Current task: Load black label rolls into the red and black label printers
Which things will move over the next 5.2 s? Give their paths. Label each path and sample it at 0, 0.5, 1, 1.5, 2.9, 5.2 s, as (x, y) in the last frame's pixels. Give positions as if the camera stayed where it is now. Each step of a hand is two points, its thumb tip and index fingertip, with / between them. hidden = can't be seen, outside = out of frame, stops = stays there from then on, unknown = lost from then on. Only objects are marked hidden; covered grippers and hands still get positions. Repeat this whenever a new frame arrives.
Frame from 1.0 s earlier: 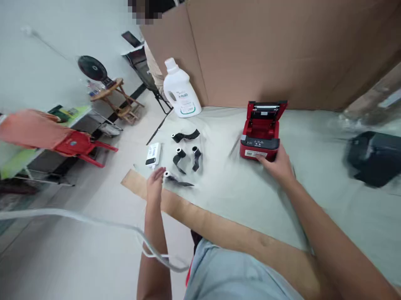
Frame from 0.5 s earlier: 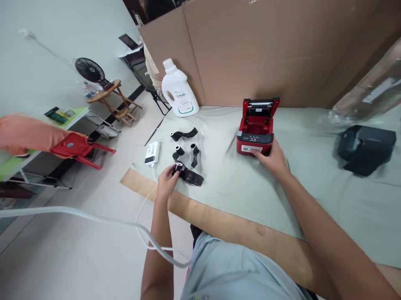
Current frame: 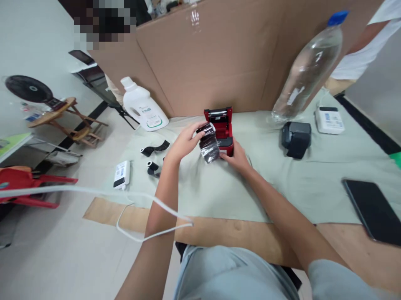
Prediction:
red label printer: (222, 136) (219, 139) (220, 136) (219, 139) (221, 140) (150, 138)
black label roll: (207, 133) (217, 138) (220, 135) hidden hidden hidden
left hand: (205, 133)/(210, 124) (217, 135)/(222, 133) (221, 148)/(228, 145) (207, 137)/(207, 132) (186, 134)/(187, 132) (139, 140)/(142, 139)
right hand: (219, 153)/(224, 137) (219, 152)/(226, 137) (231, 112)/(232, 108) (228, 134)/(232, 123) (232, 134)/(230, 130) (151, 148)/(158, 131)

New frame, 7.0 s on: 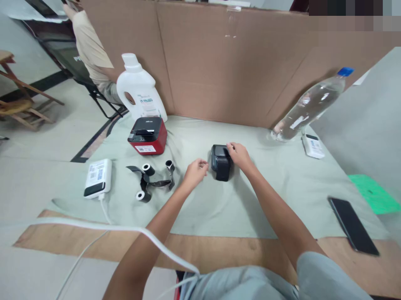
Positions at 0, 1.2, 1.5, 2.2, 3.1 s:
left hand: (208, 165)/(209, 165) (209, 153)/(210, 156) (208, 151)/(210, 155) (201, 161)/(210, 156) (204, 160)/(213, 152)
right hand: (227, 143)/(226, 145) (233, 148)/(226, 148) (233, 149)/(227, 152) (231, 148)/(227, 147) (230, 135)/(227, 137)

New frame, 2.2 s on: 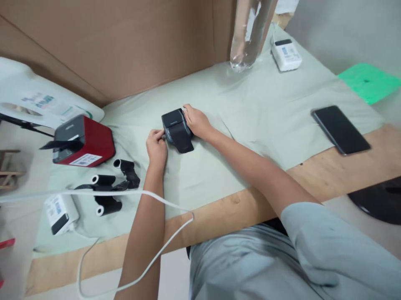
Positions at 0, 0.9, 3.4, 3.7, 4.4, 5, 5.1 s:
black label printer: (176, 128) (174, 124) (165, 126) (165, 126) (165, 126) (170, 120) (169, 120)
black label roll: (102, 181) (102, 181) (94, 175) (88, 138) (173, 120) stops
right hand: (182, 109)/(182, 111) (172, 92)/(174, 97) (95, 176)/(89, 175) (82, 132)/(84, 128) (173, 113)/(170, 110) (173, 107)/(173, 99) (168, 100)/(170, 89)

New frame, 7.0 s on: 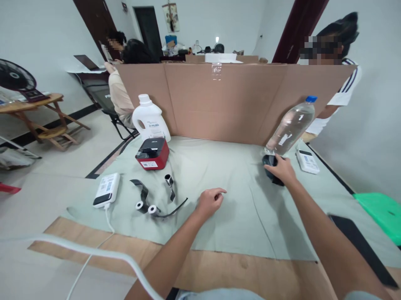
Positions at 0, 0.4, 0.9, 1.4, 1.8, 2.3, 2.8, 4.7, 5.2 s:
red label printer: (153, 153) (153, 153) (169, 152) (189, 150) (217, 165) stops
black label printer: (273, 168) (285, 172) stops
left hand: (219, 196)/(226, 194) (198, 178)/(204, 175) unknown

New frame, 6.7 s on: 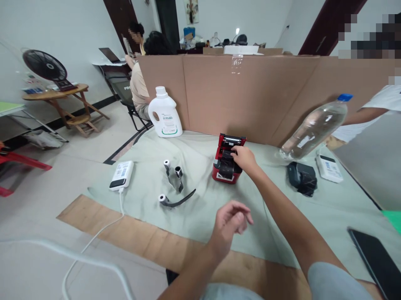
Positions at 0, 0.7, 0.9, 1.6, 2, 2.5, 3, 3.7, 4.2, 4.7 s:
red label printer: (228, 162) (228, 162) (228, 162) (229, 162) (229, 162) (229, 163) (229, 164) (167, 139) (166, 142) (169, 143)
left hand: (244, 210)/(247, 209) (227, 170)/(225, 182) (226, 169)/(226, 180) (224, 174)/(222, 187) (217, 156)/(211, 162) (218, 155)/(214, 161) (217, 157)/(214, 160) (161, 134)/(161, 135) (158, 140)/(158, 143) (206, 187)/(211, 179)
right hand: (233, 153)/(231, 150) (232, 157)/(228, 157) (237, 150)/(234, 151) (238, 162)/(243, 149) (238, 163)/(244, 149) (238, 161)/(240, 152) (240, 164)/(239, 154) (172, 151)/(177, 133) (174, 154)/(177, 139) (294, 173)/(312, 172)

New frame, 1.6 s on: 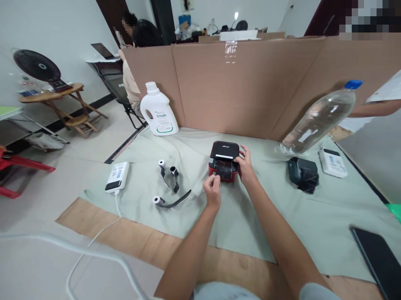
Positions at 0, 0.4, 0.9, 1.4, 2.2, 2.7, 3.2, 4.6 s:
red label printer: (224, 161) (224, 161) (224, 162) (224, 163) (159, 139) (158, 143) stops
black label printer: (303, 173) (303, 173) (303, 173) (303, 173) (303, 173) (303, 173) (300, 173) (224, 168)
left hand: (219, 174)/(217, 187) (213, 155)/(206, 162) (213, 154)/(209, 160) (213, 156)/(210, 159) (154, 134)/(154, 135) (151, 140)/(152, 143) (201, 188)/(205, 179) (204, 193)/(209, 187)
right hand: (235, 160)/(240, 146) (234, 161)/(241, 146) (235, 159)/(236, 149) (236, 162)/(236, 152) (166, 151)/(171, 132) (168, 154)/(171, 139) (294, 170)/(313, 168) (236, 168)/(236, 162)

